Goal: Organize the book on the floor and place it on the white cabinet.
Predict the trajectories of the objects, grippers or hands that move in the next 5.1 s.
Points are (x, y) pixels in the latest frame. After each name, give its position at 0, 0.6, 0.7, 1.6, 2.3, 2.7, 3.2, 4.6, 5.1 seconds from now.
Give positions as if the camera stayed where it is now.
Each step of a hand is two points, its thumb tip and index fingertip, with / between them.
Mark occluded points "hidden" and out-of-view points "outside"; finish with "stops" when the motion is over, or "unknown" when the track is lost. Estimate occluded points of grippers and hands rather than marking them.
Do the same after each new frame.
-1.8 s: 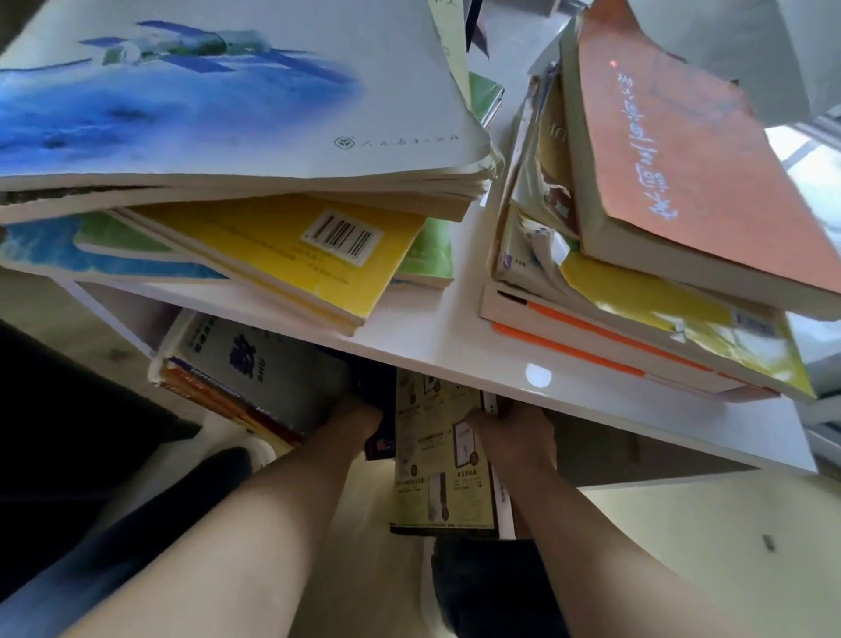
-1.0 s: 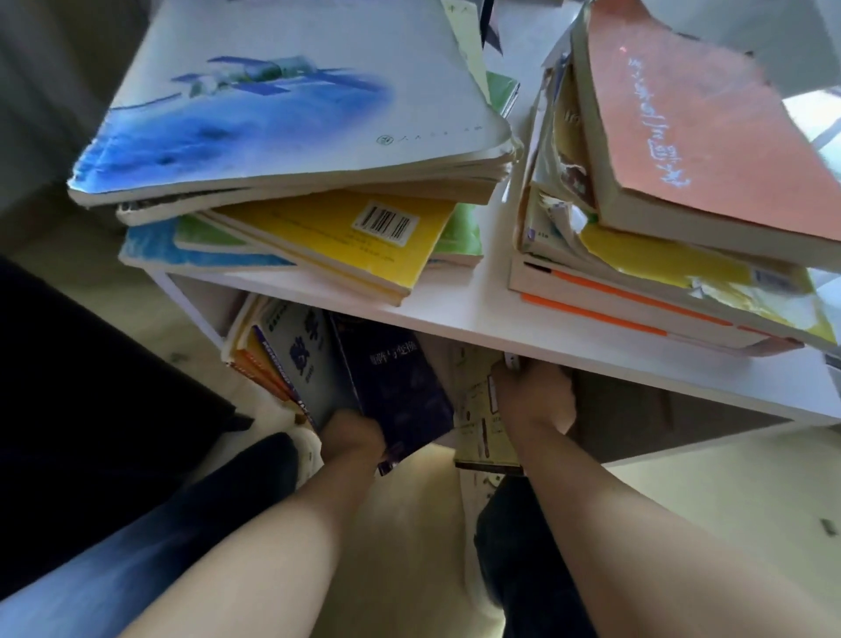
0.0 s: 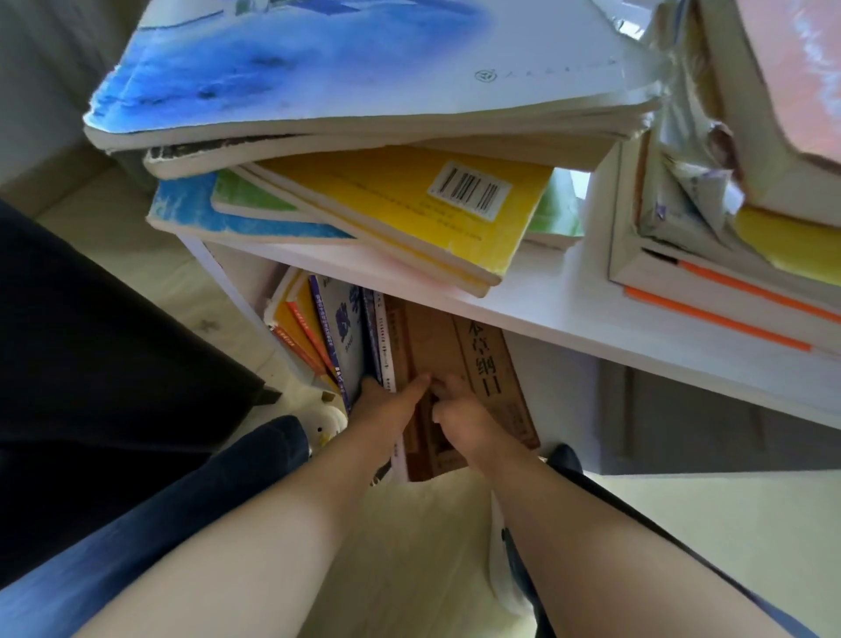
thick brown book bundle: (453, 384) (457, 387) (454, 386) (431, 363) (436, 361) (416, 349) (419, 359) (424, 363) (404, 359)
bunch of blue, grey and orange workbooks: (331, 339) (348, 343) (349, 340) (341, 333) (342, 325) (330, 331) (338, 331) (346, 340) (329, 336)
left hand: (425, 373)/(382, 380) (435, 388)/(416, 386) (437, 393)/(414, 388) (428, 381)/(330, 347) (423, 376)/(370, 338) (417, 375)/(354, 351) (420, 389)/(366, 363) (408, 415)/(390, 393) (391, 412)/(380, 396)
right hand: (428, 410)/(418, 375) (472, 399)/(434, 411) (466, 399)/(431, 411) (421, 369)/(386, 394) (421, 353)/(401, 369) (422, 329)/(424, 332) (400, 304)/(378, 315) (398, 307)/(371, 321) (400, 299)/(380, 316)

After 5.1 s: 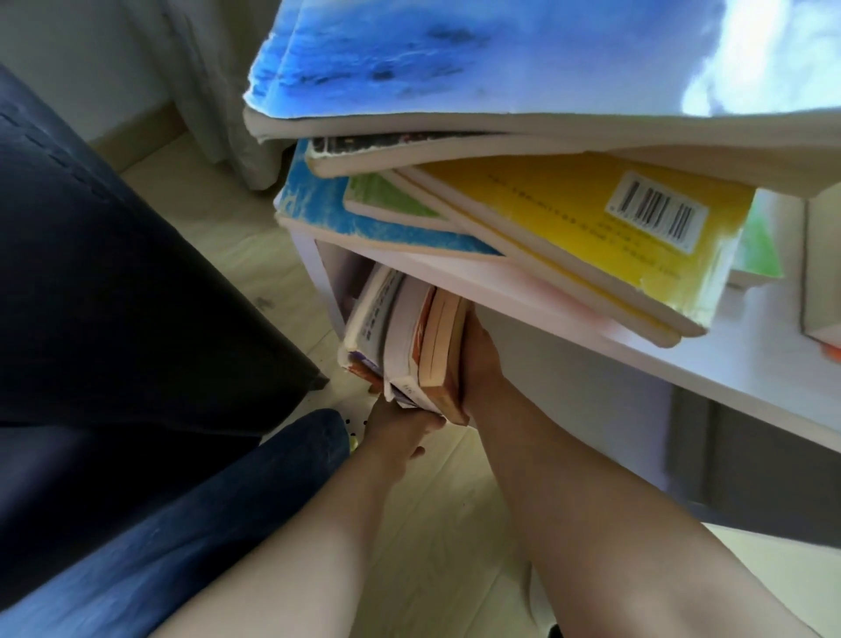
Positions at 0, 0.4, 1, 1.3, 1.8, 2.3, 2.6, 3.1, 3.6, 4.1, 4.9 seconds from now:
thick brown book bundle: (444, 355) (464, 350) (463, 358) (468, 372) (475, 367) stops
bunch of blue, grey and orange workbooks: (381, 332) (388, 331) (391, 334) (396, 346) stops
white and blue physics textbook bundle: (539, 59) (539, 59) (539, 59) (539, 59) (539, 59) (539, 59) outside outside outside outside outside
left hand: (442, 421)/(428, 400) (419, 420)/(408, 412) (378, 383)/(380, 395) (353, 406)/(363, 396) (468, 408)/(510, 413) outside (768, 71)/outside (807, 119)/outside unknown
right hand: (461, 299)/(434, 314) (462, 362)/(444, 377) (446, 350)/(459, 293) (499, 381)/(511, 349) (697, 452)/(662, 415) unknown

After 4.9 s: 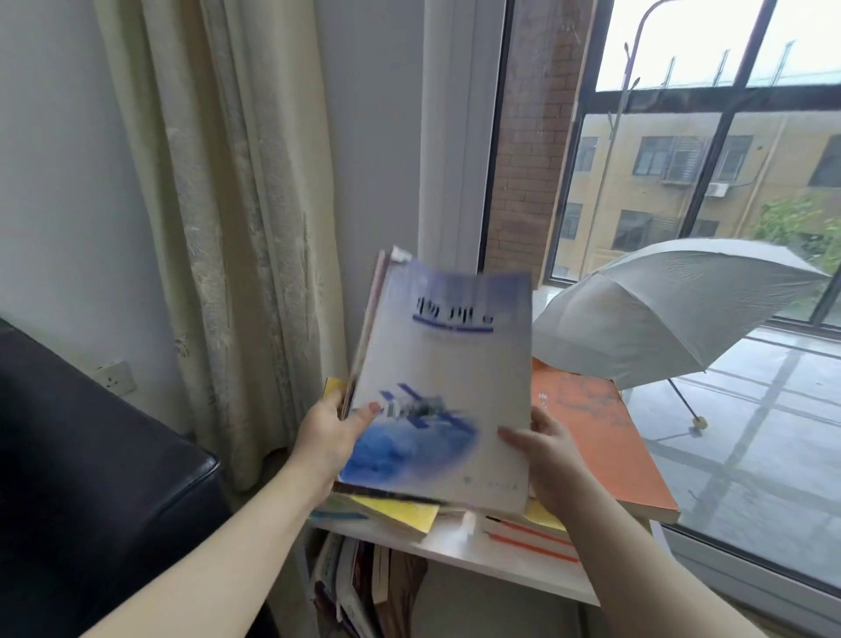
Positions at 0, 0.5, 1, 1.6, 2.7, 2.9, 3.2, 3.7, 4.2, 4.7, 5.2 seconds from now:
white and blue physics textbook bundle: (440, 388) (415, 351) (404, 409) outside outside outside (407, 615) (393, 593) (383, 588) (382, 594) (399, 635)
left hand: (374, 401)/(373, 396) (355, 344)/(349, 331) (322, 377)/(308, 364) outside/(315, 633) (371, 634)/outside (373, 618)/(383, 630) (367, 586)/(376, 596) (366, 558)/(365, 548) (376, 572)/(370, 570) (376, 575)/(367, 587) (379, 585)/(383, 566)
right hand: (490, 431)/(493, 406) (455, 370)/(462, 357) (461, 415)/(468, 374) outside/(476, 616) (502, 628)/(511, 598) outside outside/(433, 624) outside/(409, 606) outside/(401, 595) outside/(403, 592) (437, 611)/(431, 608)

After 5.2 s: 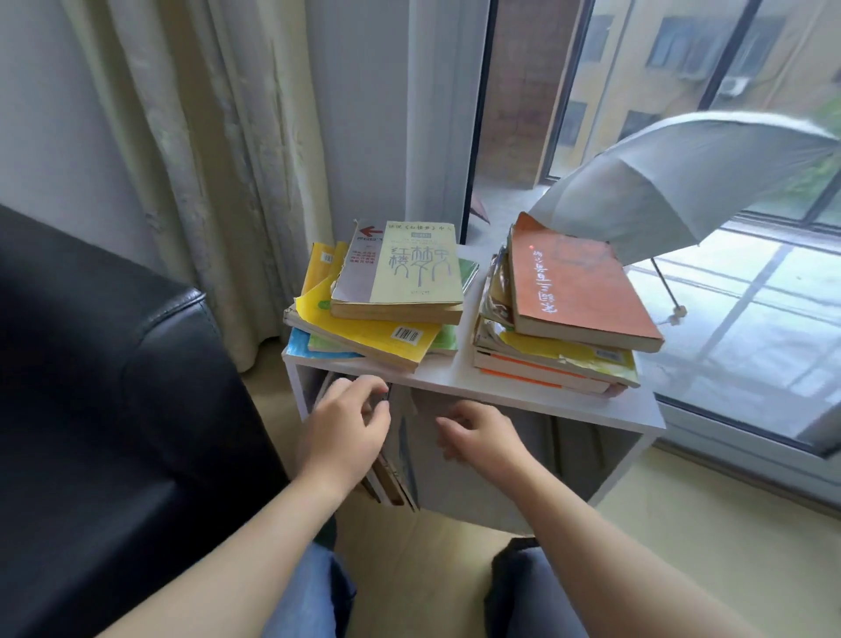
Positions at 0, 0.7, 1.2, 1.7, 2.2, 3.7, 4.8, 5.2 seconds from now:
thick orange book: (578, 287) (578, 287) (602, 261) (567, 233) (418, 126) (522, 295) (522, 289) (527, 361)
cream and grey book with red arrow: (401, 267) (401, 267) (401, 267) (401, 267) hidden (416, 244) (482, 60) (520, 274)
left hand: (383, 390)/(386, 378) (454, 317)/(436, 266) (449, 319)/(436, 266) (463, 256)/(447, 265) (386, 146)/(365, 112) (379, 260)/(363, 259) (374, 84)/(383, 99) (459, 296)/(449, 316)
right hand: (438, 417)/(432, 417) (512, 310)/(561, 274) (551, 264)/(568, 277) (706, 165)/(656, 197) (629, 155)/(589, 168) (582, 332)/(564, 304) (584, 325)/(571, 297) (571, 269)/(569, 300)

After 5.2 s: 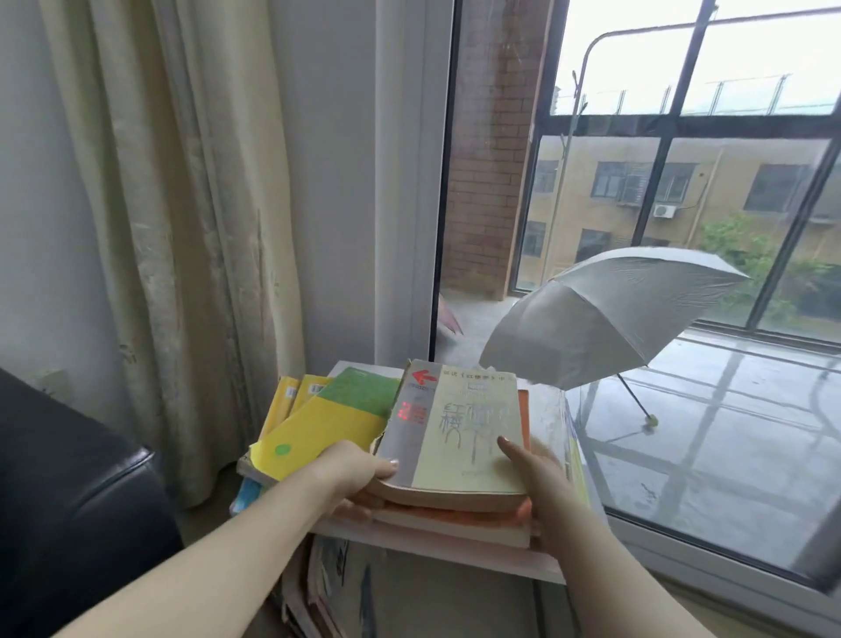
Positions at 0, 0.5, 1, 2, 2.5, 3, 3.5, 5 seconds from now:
thick orange book: (467, 520) (457, 519) (446, 521) (433, 537) (420, 582) (404, 574) (356, 565) (347, 622)
cream and grey book with red arrow: (453, 431) (462, 434) (455, 436) (429, 634) (439, 634) (427, 621) (376, 593) (381, 616)
left hand: (398, 457)/(389, 476) (358, 489)/(362, 451) (356, 450)/(360, 457) outside/(381, 593) outside/(391, 584) (403, 602)/(389, 563) (388, 571)/(348, 574) (379, 523)/(361, 479)
right hand: (496, 429)/(503, 452) (501, 454)/(501, 458) (492, 455)/(490, 449) outside/(463, 628) (484, 636)/(476, 604) (445, 586)/(454, 570) outside/(390, 582) (440, 488)/(448, 451)

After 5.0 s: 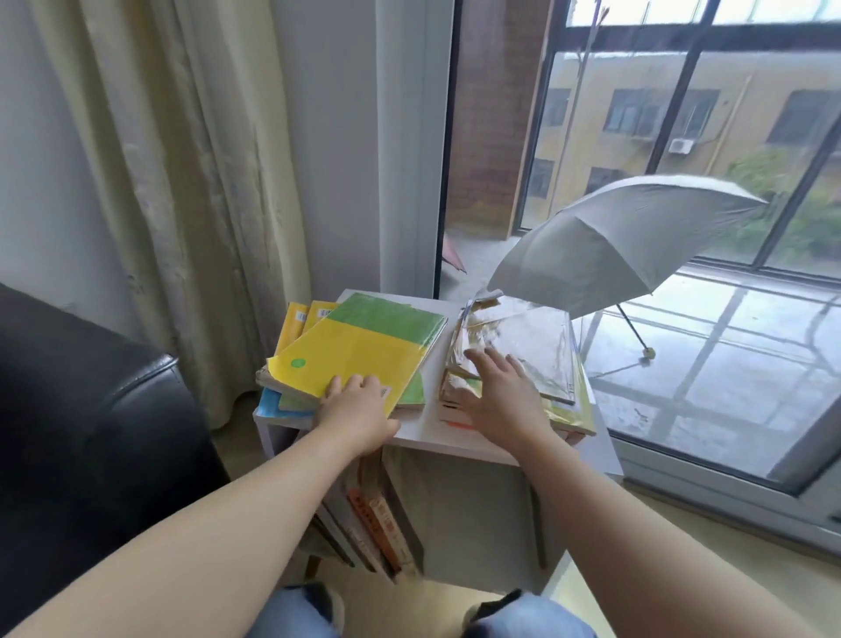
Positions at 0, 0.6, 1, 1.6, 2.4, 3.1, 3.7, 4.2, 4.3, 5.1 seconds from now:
orange English textbook bundle with yellow-green back: (357, 349) (361, 336) (361, 299) (393, 353) (409, 278) (495, 331) (485, 334) stops
green and yellow English textbook: (411, 391) (411, 391) (411, 391) (411, 391) (411, 391) (360, 341) (387, 276) (444, 330) (450, 312) (460, 329)
blue and yellow textbook: (272, 404) (272, 404) (272, 404) (272, 404) (272, 404) (272, 404) (272, 404) (272, 404) (272, 404) (347, 337)
left hand: (398, 414)/(379, 380) (379, 377)/(378, 362) (337, 284)/(346, 294) (357, 389)/(350, 393) (350, 321)/(339, 325) (313, 379)/(311, 370) (342, 286)/(344, 282) (323, 276)/(321, 225) (318, 295)/(295, 251) (334, 362)/(331, 375)
right hand: (455, 380)/(462, 351) (464, 360)/(475, 365) (459, 378)/(482, 357) (491, 333)/(465, 354) (457, 352)/(461, 339) (496, 364)/(497, 365) (503, 326)/(489, 346) (503, 356)/(498, 341) (521, 326)/(516, 312) (459, 377)/(475, 349)

